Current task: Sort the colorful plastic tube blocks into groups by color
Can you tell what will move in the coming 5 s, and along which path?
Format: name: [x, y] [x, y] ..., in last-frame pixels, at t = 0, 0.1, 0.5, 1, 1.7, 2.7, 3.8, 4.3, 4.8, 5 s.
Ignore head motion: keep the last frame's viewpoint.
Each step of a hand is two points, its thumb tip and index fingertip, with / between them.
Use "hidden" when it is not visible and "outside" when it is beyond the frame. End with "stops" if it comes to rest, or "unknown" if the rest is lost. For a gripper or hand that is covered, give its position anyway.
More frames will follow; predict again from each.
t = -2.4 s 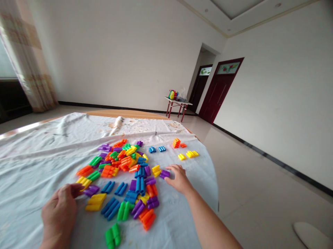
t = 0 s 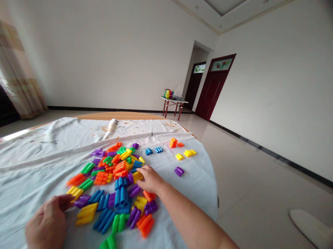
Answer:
purple tube block: [179, 171] [179, 171] [180, 170] [158, 170] stops
purple tube block: [134, 190] [134, 190] [134, 190] [134, 190] [134, 190] [134, 190] [144, 183] [158, 166] stops
right hand: [139, 181]/[136, 170] [147, 176]/[144, 167] [180, 174]/[177, 166] [155, 176]/[157, 164] [163, 168]/[162, 165] [138, 197]/[135, 190] [148, 183]/[147, 178] [158, 167]/[160, 166] [150, 190]/[151, 183] [149, 201]/[147, 190]

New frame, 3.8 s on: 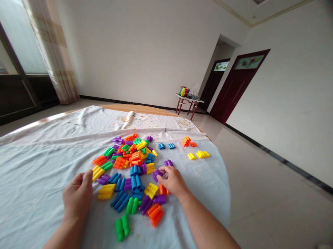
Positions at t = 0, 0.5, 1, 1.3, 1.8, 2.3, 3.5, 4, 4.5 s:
purple tube block: [158, 174] [170, 161] stops
orange tube block: [163, 190] [163, 190] [163, 190] [163, 190] [159, 183] [161, 183] [181, 151] [189, 134] [186, 136]
right hand: [160, 175]/[159, 171] [170, 161]/[171, 161] [161, 183]/[162, 176] [159, 193]/[158, 181] [155, 193]/[155, 183] [164, 190]/[159, 182] [184, 158]/[181, 148] [191, 139]/[188, 133] [191, 138]/[187, 134]

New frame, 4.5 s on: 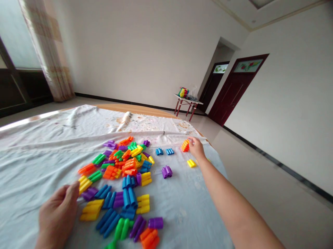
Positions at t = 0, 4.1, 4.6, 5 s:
yellow tube block: [143, 203] [191, 165] stops
yellow tube block: [146, 178] [146, 178] [146, 179] [148, 194]
right hand: [191, 144]/[187, 139] [192, 162]/[189, 159] [149, 185]/[144, 174] [148, 199]/[147, 193]

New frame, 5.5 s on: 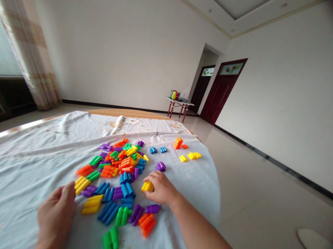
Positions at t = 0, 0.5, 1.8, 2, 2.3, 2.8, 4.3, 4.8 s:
yellow tube block: [148, 187] [175, 159] [183, 156] stops
green tube block: hidden hidden hidden hidden hidden hidden [130, 175] [141, 191]
purple tube block: [136, 214] [136, 214] [136, 215] [138, 203] [137, 209] stops
right hand: [145, 193]/[143, 184] [178, 164]/[172, 156] [136, 221]/[133, 209] [138, 206]/[139, 199] [145, 209]/[148, 197] [134, 201]/[136, 199] [134, 180]/[126, 169] [142, 200]/[138, 189]

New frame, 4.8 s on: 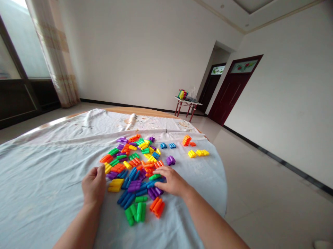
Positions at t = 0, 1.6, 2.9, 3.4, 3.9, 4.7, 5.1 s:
green tube block: [155, 177] [191, 171] [189, 172] [191, 168] [182, 174] stops
right hand: [156, 184]/[152, 175] [191, 174]/[190, 168] [188, 176]/[188, 167] [192, 173]/[191, 165] [182, 181]/[181, 169] [182, 182]/[181, 170] [169, 180]/[163, 174]

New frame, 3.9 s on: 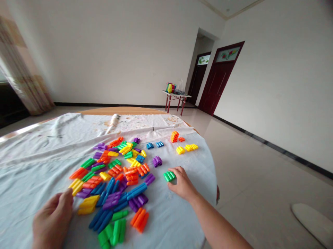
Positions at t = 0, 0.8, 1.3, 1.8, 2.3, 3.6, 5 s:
blue tube block: [137, 191] [137, 191] [137, 191] [124, 196] [124, 190] [134, 192] [171, 164]
left hand: [72, 193]/[74, 200] [73, 192]/[75, 200] [81, 184]/[81, 194] [74, 188]/[76, 197] [111, 192]/[114, 183] [107, 186]/[106, 184] [102, 188]/[100, 187]
right hand: [171, 183]/[168, 171] [170, 183]/[168, 172] [155, 186]/[147, 181] [129, 198]/[125, 193] [124, 195]/[123, 187] [133, 201]/[131, 190] [173, 166]/[173, 161]

